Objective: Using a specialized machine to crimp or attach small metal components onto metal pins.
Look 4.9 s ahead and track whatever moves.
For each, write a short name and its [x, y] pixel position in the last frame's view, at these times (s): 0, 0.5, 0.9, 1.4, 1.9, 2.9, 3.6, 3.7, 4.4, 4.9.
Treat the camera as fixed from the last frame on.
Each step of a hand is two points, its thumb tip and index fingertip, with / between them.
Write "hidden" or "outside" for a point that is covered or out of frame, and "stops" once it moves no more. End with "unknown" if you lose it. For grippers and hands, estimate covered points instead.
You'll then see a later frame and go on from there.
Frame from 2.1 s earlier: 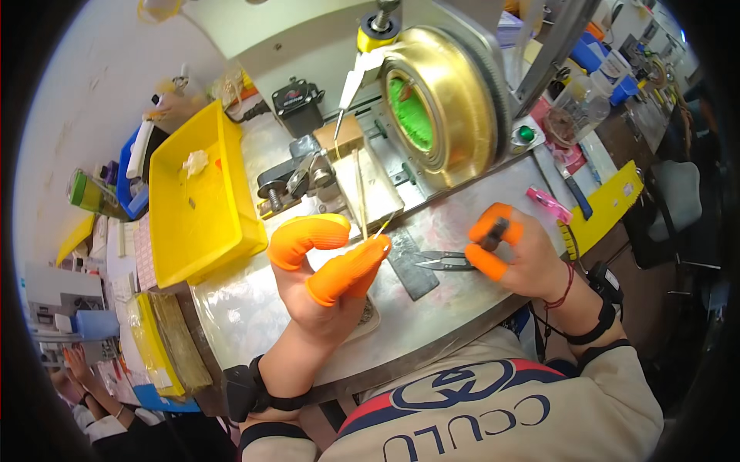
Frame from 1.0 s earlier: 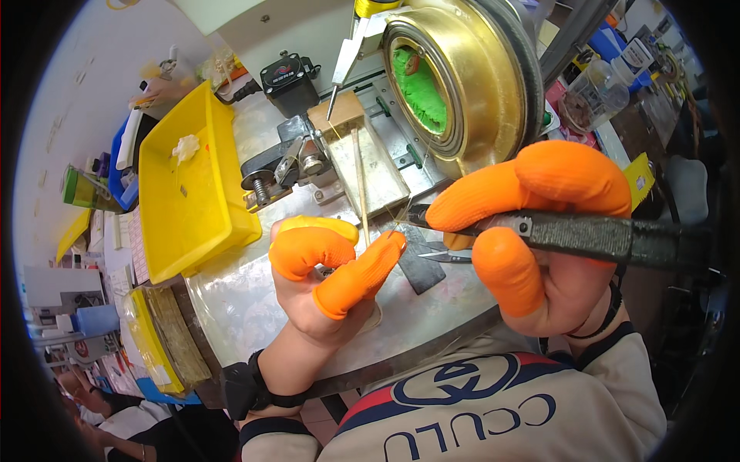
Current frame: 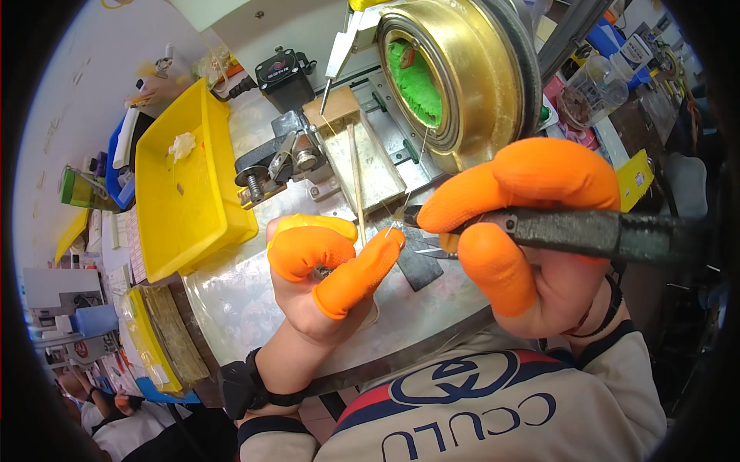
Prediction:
black utility knife: [561, 231] [474, 227] stops
thin metal pin with gold thread: [391, 228] [396, 223] [379, 131] hidden hidden hidden hidden hidden hidden hidden
left hand: [386, 251]/[400, 239] [386, 251]/[393, 240] [370, 163]/[371, 135] [388, 119]/[405, 90] [304, 301]/[306, 292] [277, 272]/[230, 240] [573, 312]/[595, 285] [574, 311]/[594, 284] unknown
right hand: [462, 278]/[485, 158] [475, 243]/[477, 207] [524, 70]/[514, 46] [436, 95]/[411, 80] [524, 196]/[515, 178] [642, 308]/[671, 289] [558, 326]/[557, 328] [558, 327]/[557, 327] [558, 322]/[553, 326] [559, 319]/[555, 323]

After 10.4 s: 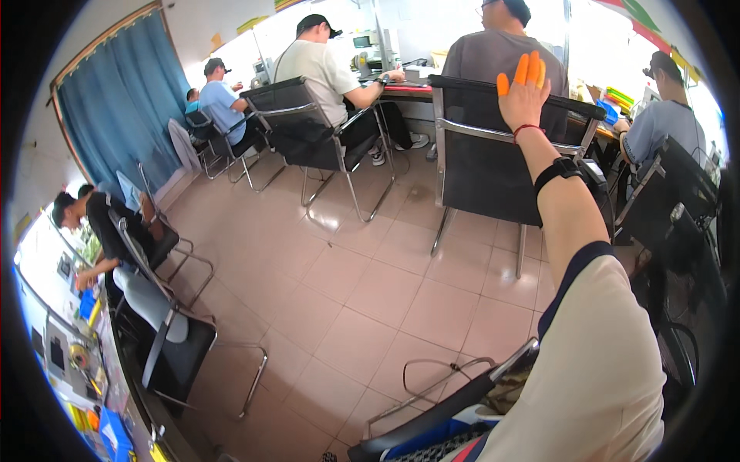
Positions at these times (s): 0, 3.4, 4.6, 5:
left hand: outside [45, 298]/[28, 244] outside outside
right hand: [500, 79]/[523, 58] [523, 110]/[525, 95] [520, 109]/[524, 96] [493, 119]/[504, 102]

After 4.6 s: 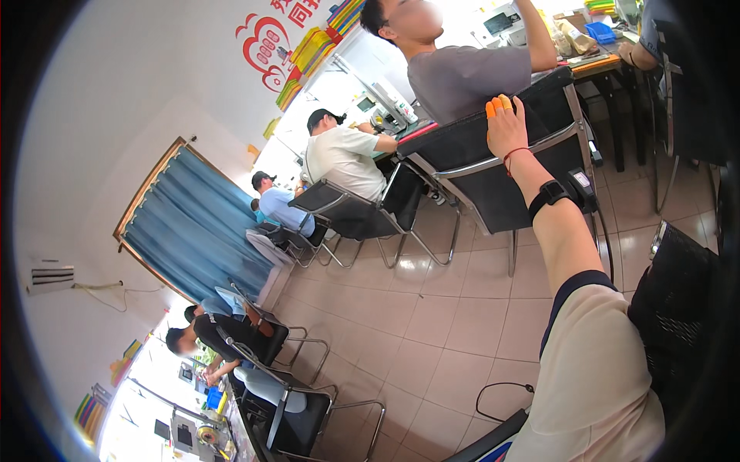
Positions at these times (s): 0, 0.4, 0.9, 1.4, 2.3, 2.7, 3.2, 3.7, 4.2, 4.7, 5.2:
black and blue mesh-backed chair: [491, 445] [491, 445] [491, 445] outside [663, 348] [644, 387] [644, 387] [662, 320] [685, 324] [677, 319] outside
right hand: [495, 123]/[492, 105] [473, 152]/[475, 128] [395, 423]/[370, 414] outside outside [402, 439]/[391, 427] [380, 255]/[385, 233] outside/[438, 461] outside/[443, 458] [460, 458]/[443, 455] outside

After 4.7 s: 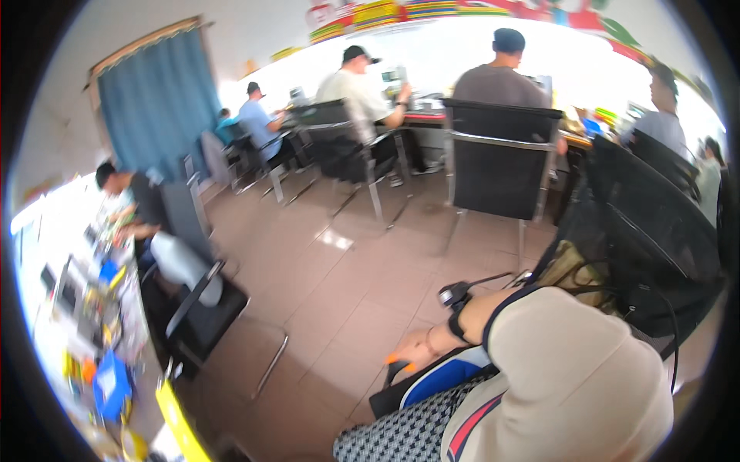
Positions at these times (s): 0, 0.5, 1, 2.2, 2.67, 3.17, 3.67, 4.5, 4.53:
black and blue mesh-backed chair: [601, 277] [420, 389] [383, 409] [358, 432] [333, 455] [319, 450] [331, 449] outside outside
right hand: [408, 369]/[388, 364] [372, 379]/[364, 372] [334, 426]/[321, 416] [323, 404]/[309, 396] [301, 448]/[284, 442] [291, 445]/[279, 435] [284, 440]/[270, 423] unknown

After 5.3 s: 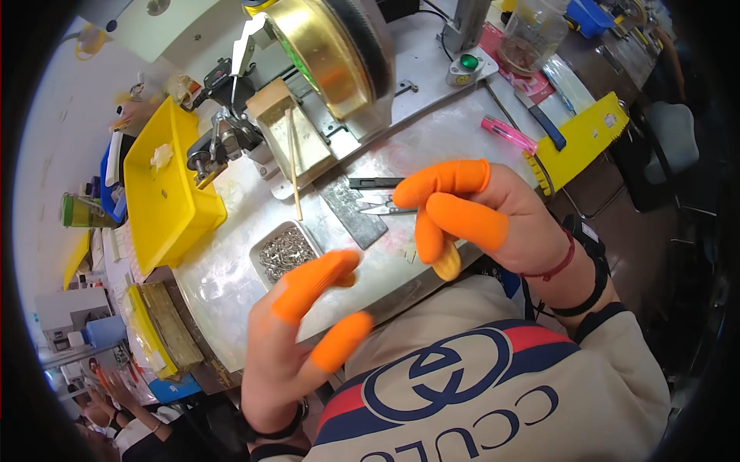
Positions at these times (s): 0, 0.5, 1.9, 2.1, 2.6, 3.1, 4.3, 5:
thin metal pin: hidden hidden [355, 191] [322, 203] [277, 158] hidden [322, 142] hidden
left hand: [365, 324]/[344, 257] [358, 247]/[357, 216] [332, 235]/[317, 215] [327, 224]/[310, 198] [259, 180]/[245, 166] [268, 175]/[254, 163] [303, 171]/[278, 145] [268, 190]/[217, 135]
right hand: [436, 207]/[396, 206] [385, 141]/[332, 141] [330, 206]/[329, 192] [323, 203]/[322, 188] [349, 188]/[337, 156] [396, 200]/[395, 164] [591, 137]/[613, 87] unknown

